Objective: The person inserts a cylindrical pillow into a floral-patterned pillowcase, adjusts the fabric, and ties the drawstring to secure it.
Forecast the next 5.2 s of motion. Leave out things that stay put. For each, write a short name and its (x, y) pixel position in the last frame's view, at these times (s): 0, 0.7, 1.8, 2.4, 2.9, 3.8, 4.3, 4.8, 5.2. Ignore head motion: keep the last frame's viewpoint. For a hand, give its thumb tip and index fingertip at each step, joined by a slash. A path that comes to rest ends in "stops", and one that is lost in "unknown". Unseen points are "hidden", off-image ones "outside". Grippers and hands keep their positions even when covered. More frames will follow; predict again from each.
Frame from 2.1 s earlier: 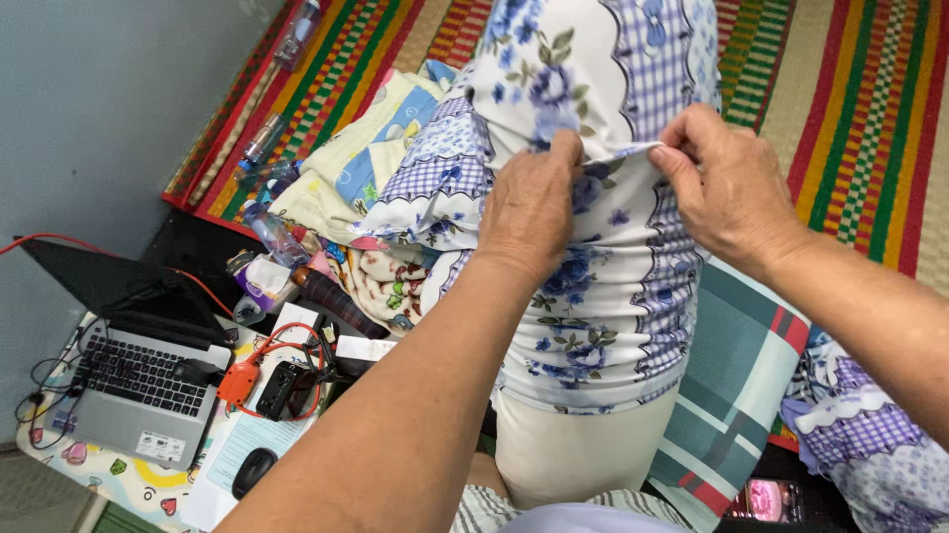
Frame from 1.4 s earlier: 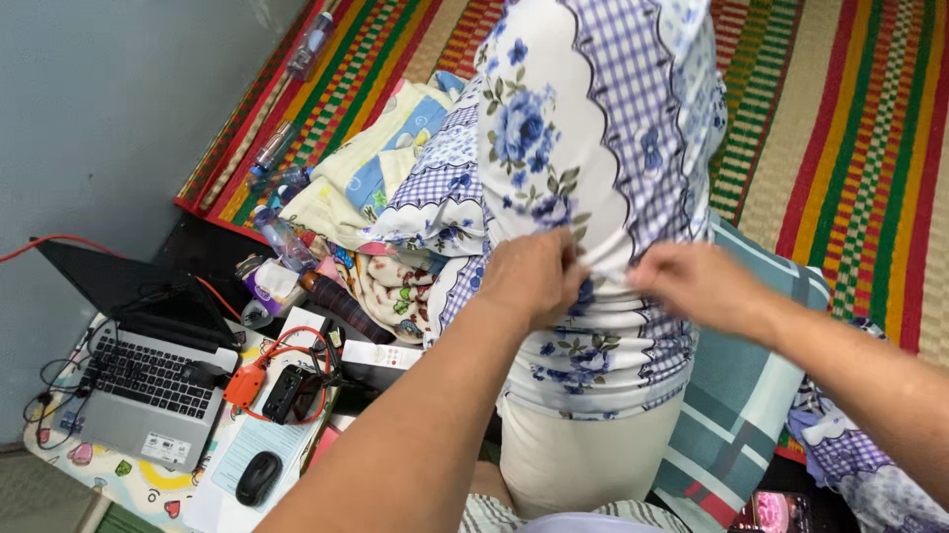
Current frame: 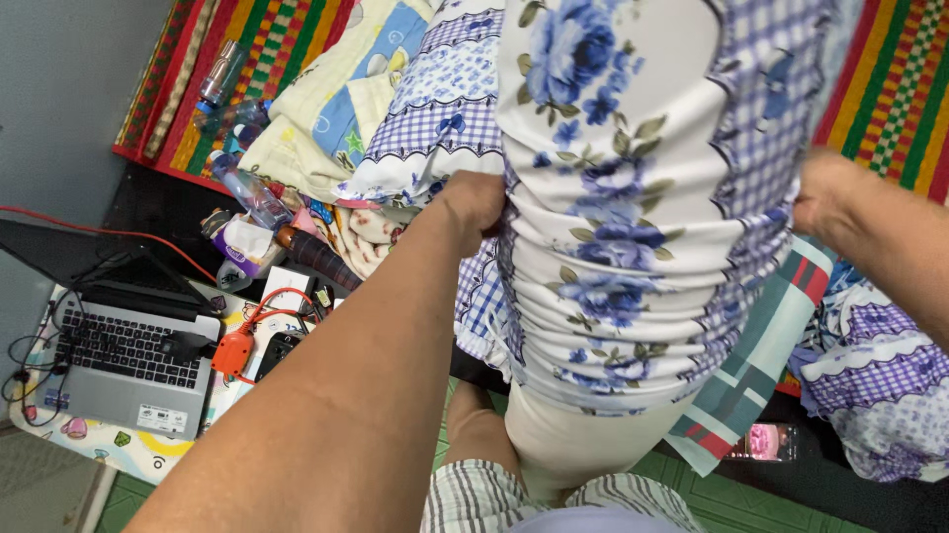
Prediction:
white cylindrical pillow: (590, 437) (591, 401) (579, 404) (585, 401) (579, 403) (578, 392) (582, 388) (589, 383) (595, 381)
blue floral drawstring pillowcase: (645, 192) (637, 155) (606, 128) (604, 126) (603, 136) (624, 155) (619, 144) (626, 143) (634, 142)
left hand: (475, 234)/(491, 213) (474, 203)/(470, 206) (552, 284)/(562, 275) (539, 330)/(546, 323) (547, 314)/(558, 296) (555, 299)/(515, 277) (553, 313)/(505, 300) (554, 310)/(514, 299) (543, 294)/(543, 313)
right hand: (746, 155)/(713, 152) (740, 244)/(749, 248) (591, 279)/(603, 277) (580, 329)/(593, 326) (590, 297)/(598, 292) (658, 303)/(644, 314) (652, 277)/(628, 281) (656, 260)/(634, 256) (667, 254)/(644, 252)

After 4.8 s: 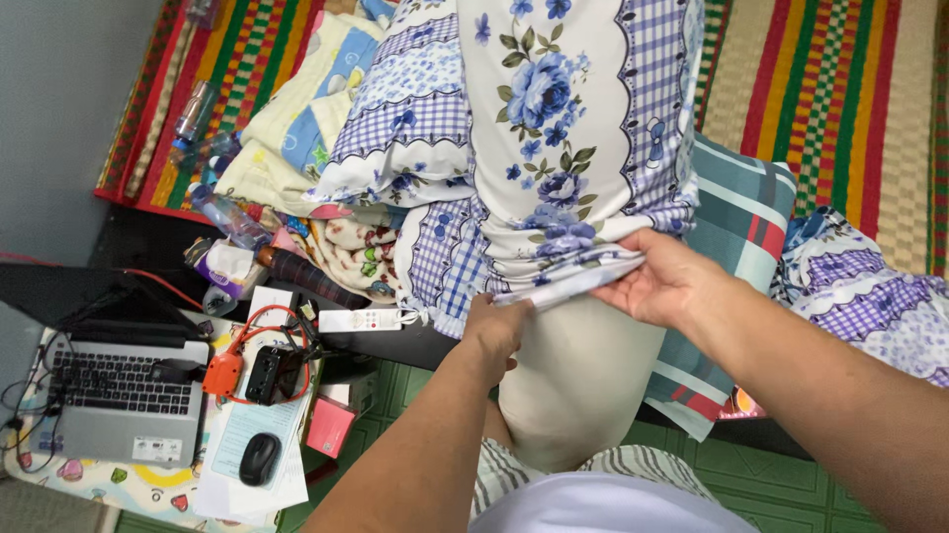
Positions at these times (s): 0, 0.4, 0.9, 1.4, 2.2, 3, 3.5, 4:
white cylindrical pillow: (572, 370) (577, 367) (598, 347) (592, 268) (658, 271) (642, 235) (600, 225) (544, 216)
blue floral drawstring pillowcase: (578, 133) (585, 132) (581, 103) outside (554, 59) (534, 75) (510, 74) (500, 55)
left hand: (530, 304)/(492, 298) (519, 289)/(521, 308) (499, 246)/(511, 274) (476, 108)/(480, 137) (548, 192)/(544, 184) (523, 185)/(514, 178) (497, 148)/(483, 153) (441, 87)/(429, 94)
right hand: (621, 243)/(601, 241) (629, 235)/(608, 237) (635, 166)/(592, 161) outside (652, 135)/(641, 152) (720, 167)/(712, 187) (671, 174)/(670, 196) (629, 198)/(624, 213)

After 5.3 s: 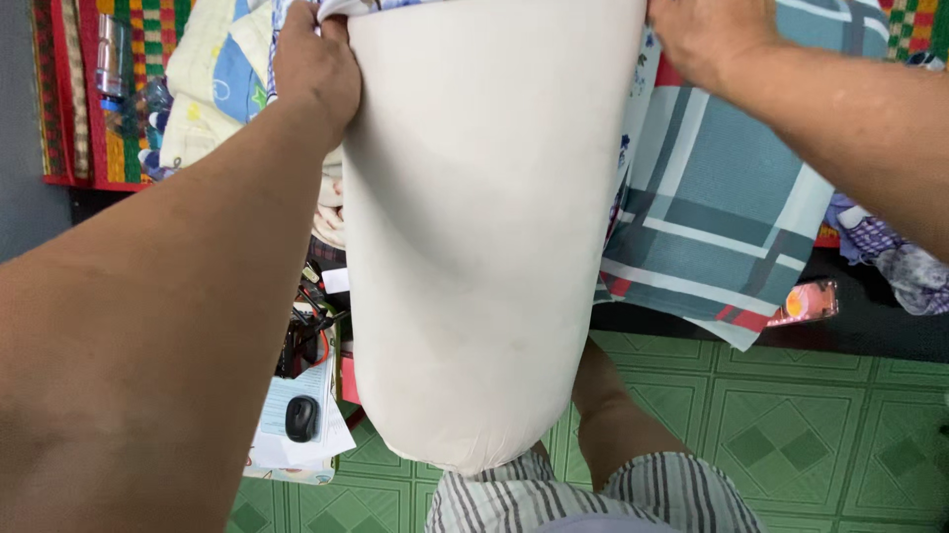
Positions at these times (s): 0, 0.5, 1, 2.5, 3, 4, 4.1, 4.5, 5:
white cylindrical pillow: (482, 207) (481, 239) (457, 292) (630, 276) (630, 340) (596, 514) outside outside outside
blue floral drawstring pillowcase: (385, 4) (497, 13) (492, 13) outside (620, 79) (659, 429) (675, 509) (690, 506) (761, 398)
left hand: (333, 11)/(336, 16) (341, 55)/(344, 67) (316, 149)/(319, 133) (388, 109)/(419, 110) (413, 240)/(449, 238) unknown
right hand: (652, 2)/(668, 16) (652, 86)/(651, 89) (639, 193)/(637, 197) (821, 169)/(813, 186) (800, 331)/(815, 349) (756, 468)/(765, 477) (682, 506)/(701, 518) outside (706, 474)/(750, 412)

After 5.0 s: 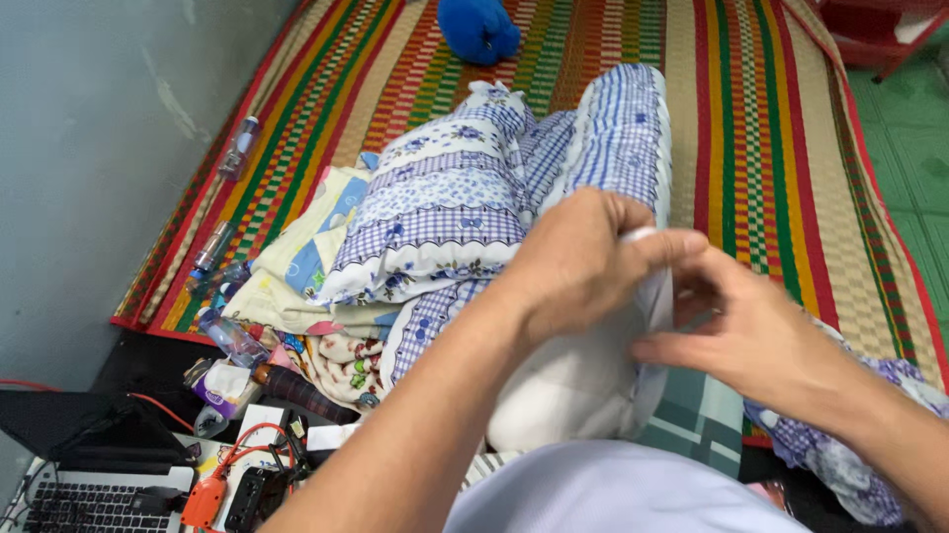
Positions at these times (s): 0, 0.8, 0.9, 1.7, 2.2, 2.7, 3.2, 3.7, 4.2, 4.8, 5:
white cylindrical pillow: (571, 385) (562, 333) (559, 325) (550, 351) (552, 381) (580, 388) (587, 414) hidden hidden hidden hidden
blue floral drawstring pillowcase: (615, 178) (592, 192) (593, 187) (605, 211) (620, 224) (639, 226) (632, 290) (654, 285) (630, 300) (632, 274) (635, 266)
left hand: (709, 242)/(661, 273) (559, 379)/(466, 275) (553, 361)/(469, 265) (526, 305)/(528, 305) (515, 254)/(527, 251) (579, 276)/(581, 270) (597, 367)/(599, 363) (634, 294)/(629, 269) (571, 204)/(597, 214) (518, 112)/(545, 116) (520, 97)/(525, 102)
right hand: (644, 350)/(661, 311) (619, 176)/(587, 169) (605, 187)/(575, 183) (597, 251)/(568, 251) (567, 324)/(561, 307) (612, 264)/(589, 283) (759, 71)/(737, 102) outside/(687, 18) (660, 156)/(657, 176) (577, 343)/(581, 376) (581, 299)/(565, 332)

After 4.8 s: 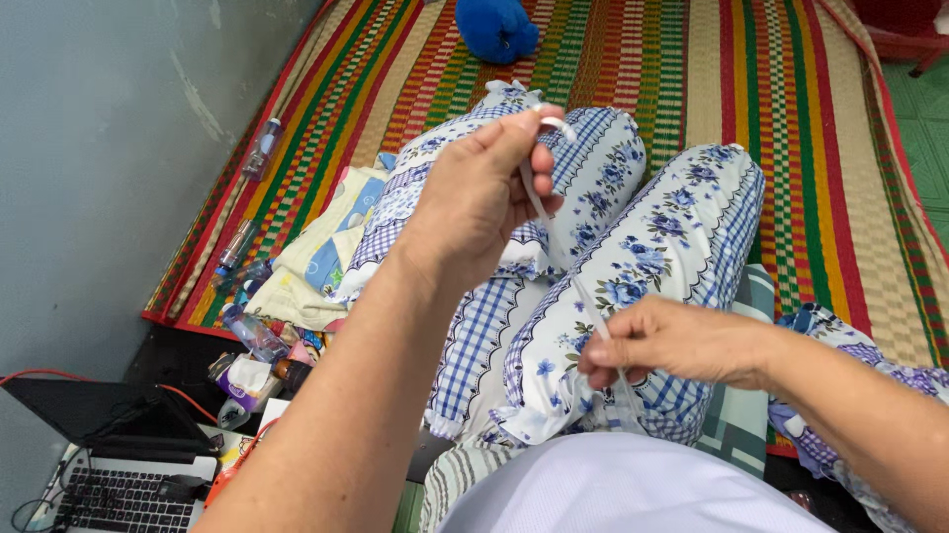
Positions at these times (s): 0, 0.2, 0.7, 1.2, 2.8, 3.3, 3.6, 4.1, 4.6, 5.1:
blue floral drawstring pillowcase: (645, 281) (648, 274) (644, 304) (649, 291) (648, 248) (655, 209) (665, 210) (645, 222) (633, 266) (628, 259)
left hand: (529, 117)/(557, 121) (531, 103)/(536, 107) (539, 105)/(544, 95) (515, 198)/(502, 158) (581, 207)/(599, 201) (532, 130)/(564, 134) (533, 138)/(566, 145) (533, 176)/(562, 183) (590, 183)/(606, 218) (544, 184)/(561, 209)
right hand: (588, 350)/(592, 383) (592, 307)/(576, 339) (598, 235)/(564, 260) (634, 184)/(611, 206) unknown

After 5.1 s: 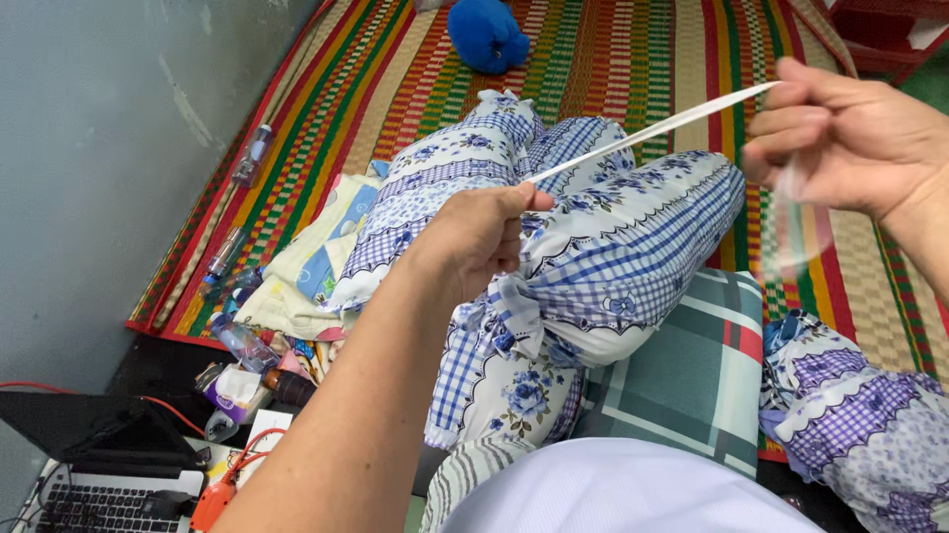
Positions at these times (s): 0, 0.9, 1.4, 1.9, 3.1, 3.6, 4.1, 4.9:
blue floral drawstring pillowcase: (615, 259) (636, 236) (625, 266) (633, 254) (606, 241) (612, 230) (592, 227) (600, 246)
left hand: (532, 185)/(549, 209) (554, 170)/(564, 206) (553, 225)/(562, 196) (582, 221)/(579, 208) (485, 251)/(486, 254) (491, 257)/(494, 258) (489, 272)/(487, 268) (489, 260)/(507, 291)
right hand: (785, 72)/(800, 105) (566, 285)/(537, 259) (544, 233)/(554, 253) (565, 195)/(576, 218) (823, 28)/(831, 55) (537, 246)/(521, 210) (522, 236)/(498, 227) (507, 303)/(483, 293)

